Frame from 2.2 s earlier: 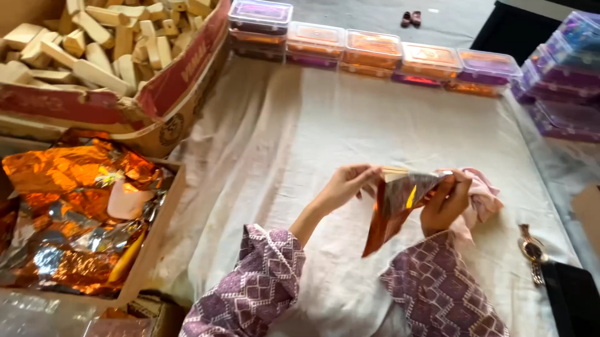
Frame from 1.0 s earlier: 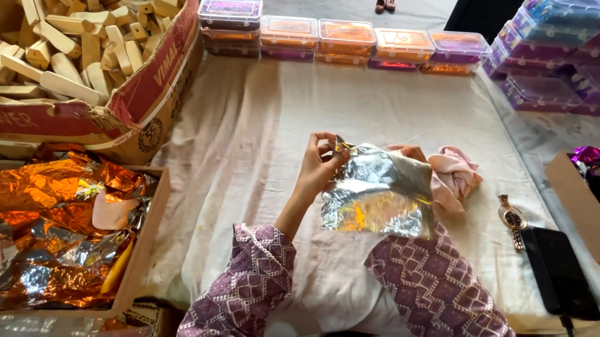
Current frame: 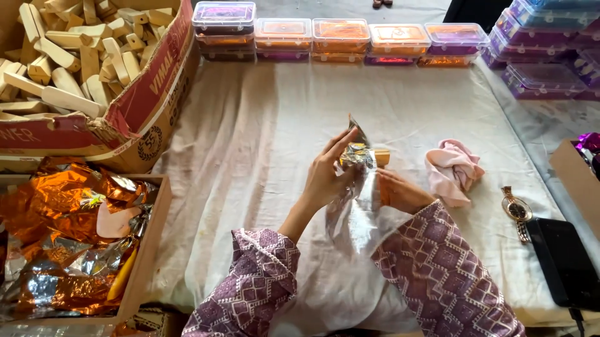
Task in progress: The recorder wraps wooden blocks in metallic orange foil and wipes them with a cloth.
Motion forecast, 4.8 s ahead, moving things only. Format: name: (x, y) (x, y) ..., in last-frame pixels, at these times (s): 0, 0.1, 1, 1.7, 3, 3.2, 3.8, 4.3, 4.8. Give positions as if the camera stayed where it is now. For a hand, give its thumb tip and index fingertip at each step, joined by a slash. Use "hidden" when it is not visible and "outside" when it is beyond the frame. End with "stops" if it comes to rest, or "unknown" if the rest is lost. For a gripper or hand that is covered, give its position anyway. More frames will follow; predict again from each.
orange and silver foil sheet: (356, 187) (360, 178) (381, 192) (359, 173) (367, 168) (368, 168) (353, 165) (336, 158) (324, 152)
wooden block: (377, 157) (377, 157) (377, 157) (377, 157) (377, 157) (377, 157) (377, 157) (377, 157) (364, 159)
left hand: (356, 166)/(355, 127) (365, 175)/(359, 130) (356, 165)/(353, 137) (345, 154)/(335, 133) (330, 156)/(342, 135) (332, 164)/(342, 149) (367, 187)/(358, 144) (356, 174)/(334, 140) (351, 176)/(331, 150)
right hand: (382, 174)/(362, 172) (378, 176)/(360, 177) (405, 152)/(414, 140) (393, 152)/(400, 139) (380, 166)/(393, 136) (381, 169)/(392, 137) (381, 165)/(383, 143) (395, 154)/(396, 137) (373, 170)/(377, 148)

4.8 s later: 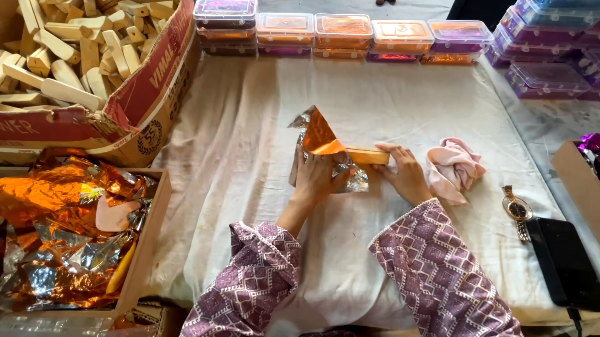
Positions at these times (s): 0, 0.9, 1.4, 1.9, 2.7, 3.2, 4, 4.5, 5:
orange and silver foil sheet: (326, 148) (330, 151) (319, 146) (330, 160) (338, 158) (337, 147) stops
wooden block: (366, 155) (382, 136) (333, 170) (357, 155) (346, 179) (347, 182) (351, 175) (358, 176) (352, 170)
left hand: (353, 172)/(333, 146) (352, 179)/(337, 149) (355, 185)/(346, 155) (332, 176)/(325, 163) (328, 154)/(327, 156) (345, 151)/(337, 130) (350, 178)/(333, 164) (362, 154)/(354, 123) (346, 180)/(344, 154)
right hand: (375, 166)/(379, 144) (393, 150)/(391, 137) (347, 178)/(343, 163) (367, 163)/(367, 151) (359, 187)/(353, 167) (361, 190)/(357, 169) (362, 187)/(361, 164) (363, 185)/(364, 162) (360, 181)/(360, 159)

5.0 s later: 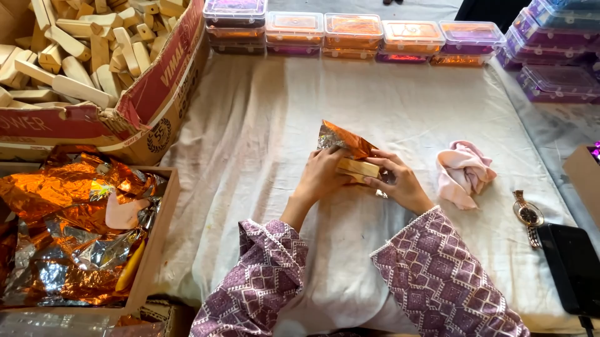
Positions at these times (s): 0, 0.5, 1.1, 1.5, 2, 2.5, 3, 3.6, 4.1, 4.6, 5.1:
orange and silver foil sheet: (347, 148) (347, 149) (346, 165) (347, 163) (350, 163) (346, 163) (349, 160) (356, 161) (353, 157) (359, 159) (362, 163)
wooden block: (359, 169) (359, 169) (359, 187) hidden hidden hidden hidden hidden hidden hidden hidden
left hand: (352, 180)/(351, 154) (351, 179)/(347, 154) (348, 180)/(351, 159) (345, 187)/(336, 169) (348, 173)/(342, 161) (346, 174)/(341, 167) (351, 175)/(342, 162) (344, 179)/(340, 164) (344, 174)/(347, 158) (348, 180)/(344, 157) (347, 177)/(340, 159)
right hand: (366, 180)/(367, 159) (365, 178)/(370, 155) (376, 162)/(380, 144) (395, 161)/(390, 140) (398, 157)/(398, 174) (360, 193)/(369, 164) (361, 180)/(363, 162) (363, 177)/(363, 162) (367, 179)/(368, 155) (367, 180)/(371, 159) (370, 178)/(378, 158)

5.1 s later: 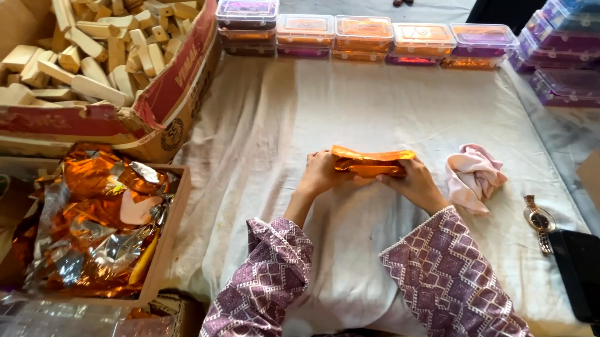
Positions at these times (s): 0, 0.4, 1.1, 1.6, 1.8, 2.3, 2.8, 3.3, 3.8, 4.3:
left hand: (356, 176)/(350, 158) (351, 178)/(346, 159) (395, 198)/(380, 188) (349, 169)/(355, 156) (352, 175)/(356, 155) (356, 177)/(356, 155) (353, 184)/(349, 160) (354, 182)/(348, 153) (369, 187)/(358, 141) (357, 165)/(357, 161)

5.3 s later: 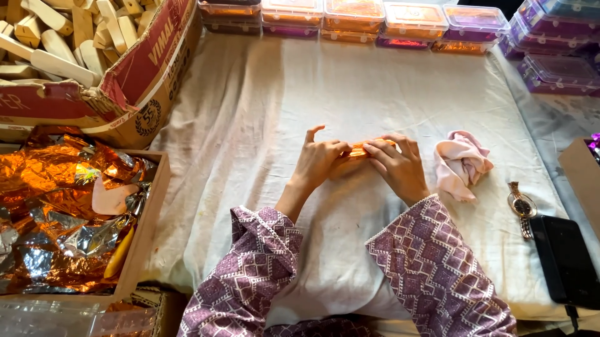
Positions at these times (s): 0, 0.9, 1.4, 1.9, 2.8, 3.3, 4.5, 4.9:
orange and silver foil sheet: (357, 152) (361, 148) (360, 151) (359, 151) (358, 148) (362, 147) (266, 116) (263, 116)
left hand: (350, 154)/(349, 153) (357, 159)/(358, 132) (355, 156)/(359, 143) (352, 159)/(356, 140) (354, 163)/(353, 136) (350, 158)/(357, 131) (271, 130)/(253, 128) (268, 128)/(244, 124)
right hand: (371, 160)/(368, 144) (376, 155)/(374, 141) (373, 158)/(371, 143) (371, 159)/(371, 139) (369, 159)/(373, 136) (369, 158)/(374, 135) (365, 162)/(383, 126) (366, 162)/(383, 127)

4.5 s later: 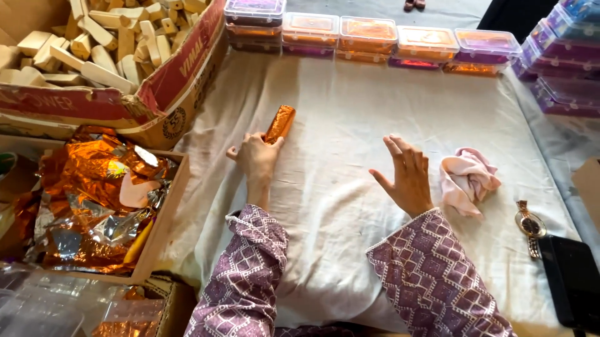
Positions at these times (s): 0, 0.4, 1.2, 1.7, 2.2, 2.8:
orange and silver foil sheet: (278, 125) (276, 125) (270, 125) stops
pink cloth: (468, 180) (468, 180) (468, 180) (471, 169) (414, 159) (403, 162)
left hand: (283, 138)/(266, 137) (280, 137)/(258, 133) (271, 130)/(256, 130) (273, 145)/(257, 133) (271, 153)/(253, 130) (282, 148)/(249, 123)
right hand: (370, 171)/(388, 138) (371, 172)/(388, 138) (395, 164)/(406, 142) (440, 175)/(448, 166) (415, 162)/(417, 144) (400, 174)/(398, 157)

